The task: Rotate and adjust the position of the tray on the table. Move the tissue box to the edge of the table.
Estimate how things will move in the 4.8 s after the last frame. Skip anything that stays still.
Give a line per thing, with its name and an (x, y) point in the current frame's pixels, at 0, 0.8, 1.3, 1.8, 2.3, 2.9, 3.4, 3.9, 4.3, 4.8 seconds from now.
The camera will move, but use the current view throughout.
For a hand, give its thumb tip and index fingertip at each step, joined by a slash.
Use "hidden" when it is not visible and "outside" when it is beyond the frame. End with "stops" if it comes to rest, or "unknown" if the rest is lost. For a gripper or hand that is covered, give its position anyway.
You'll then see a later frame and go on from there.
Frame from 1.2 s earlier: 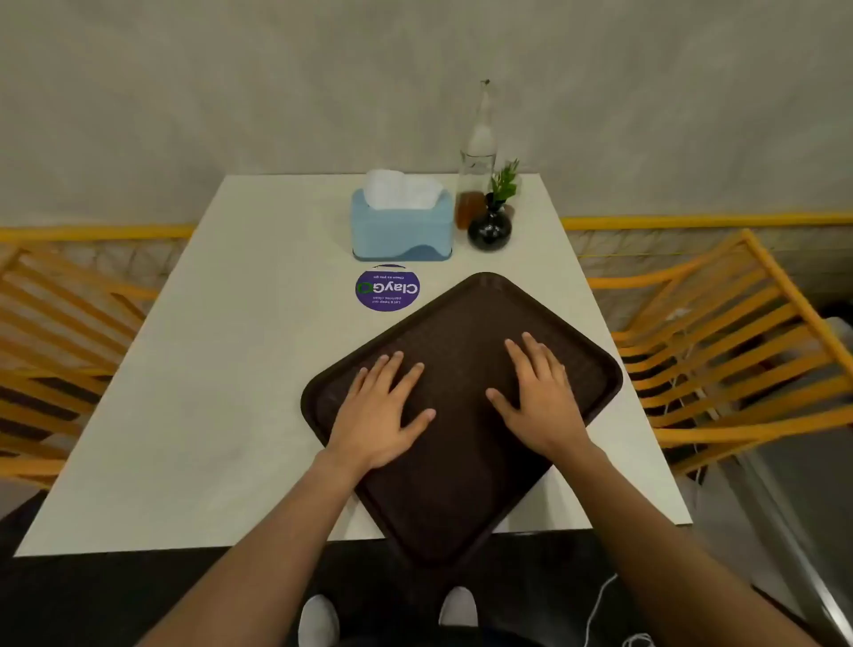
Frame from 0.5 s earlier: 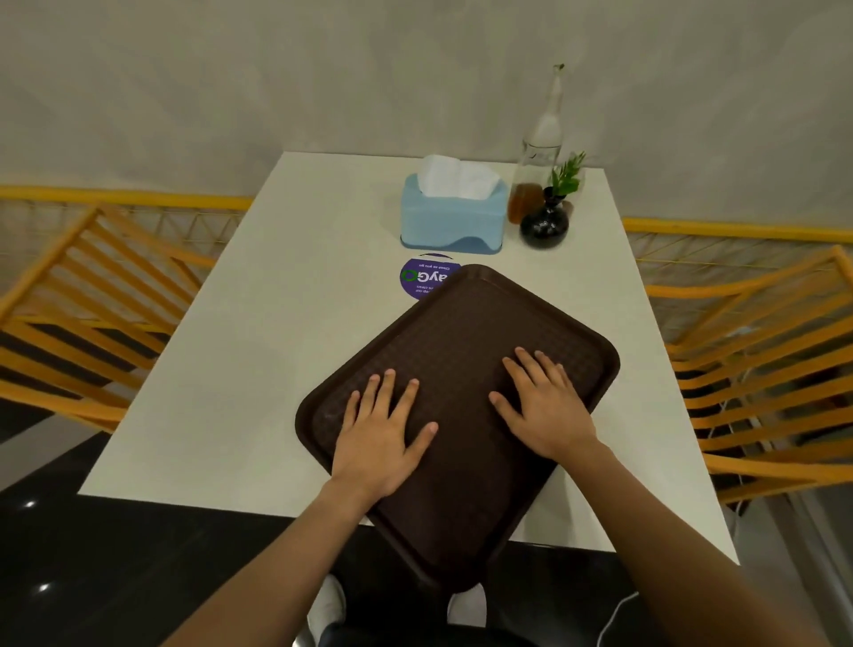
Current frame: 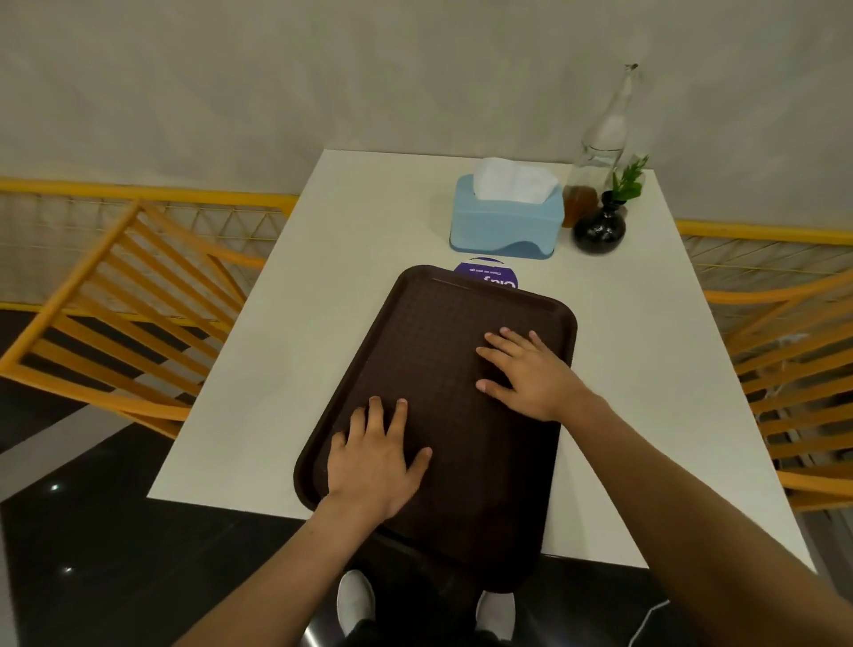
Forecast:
dark brown plastic tray: (446, 407) (464, 400) (408, 379) (380, 358) (392, 359) (384, 361) (379, 367) (380, 318) stops
left hand: (427, 444)/(401, 397) (344, 388)/(344, 349) (278, 372)/(278, 335) (230, 343)/(232, 310) (239, 344)/(239, 310) (240, 346)/(239, 310) (244, 322)/(235, 286) (398, 258)/(385, 222) (479, 244)/(446, 200) (493, 230)/(468, 200)
right hand: (480, 378)/(479, 347) (534, 413)/(551, 390) (462, 367)/(477, 341) (403, 341)/(422, 317) (400, 360)/(430, 329) (400, 362)/(428, 332) (407, 346)/(443, 323) (499, 278)/(529, 255) (541, 237)/(580, 210) (530, 243)/(558, 206)

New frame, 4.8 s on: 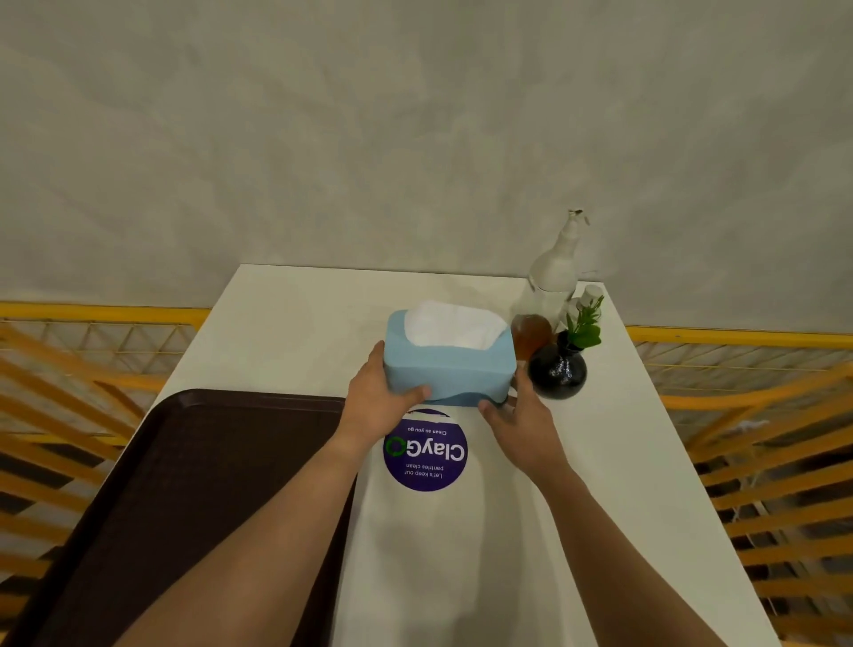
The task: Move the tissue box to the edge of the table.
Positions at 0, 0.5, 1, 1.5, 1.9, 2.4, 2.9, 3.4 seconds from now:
light blue tissue box: (449, 359) (416, 347) (304, 311) (275, 297) (278, 285) (278, 270) stops
left hand: (431, 388)/(400, 346) (381, 366)/(360, 336) (261, 324)/(246, 300) (228, 311)/(214, 283) (237, 295)/(225, 271) (242, 296)/(220, 258) (241, 296)/(225, 273) (244, 296)/(214, 263)
right hand: (478, 399)/(507, 353) (455, 374)/(471, 354) (340, 329)/(359, 315) (291, 313)/(321, 296) (295, 300)/(321, 280) (297, 286)/(324, 265) (299, 293)/(319, 279) (297, 292)/(320, 276)

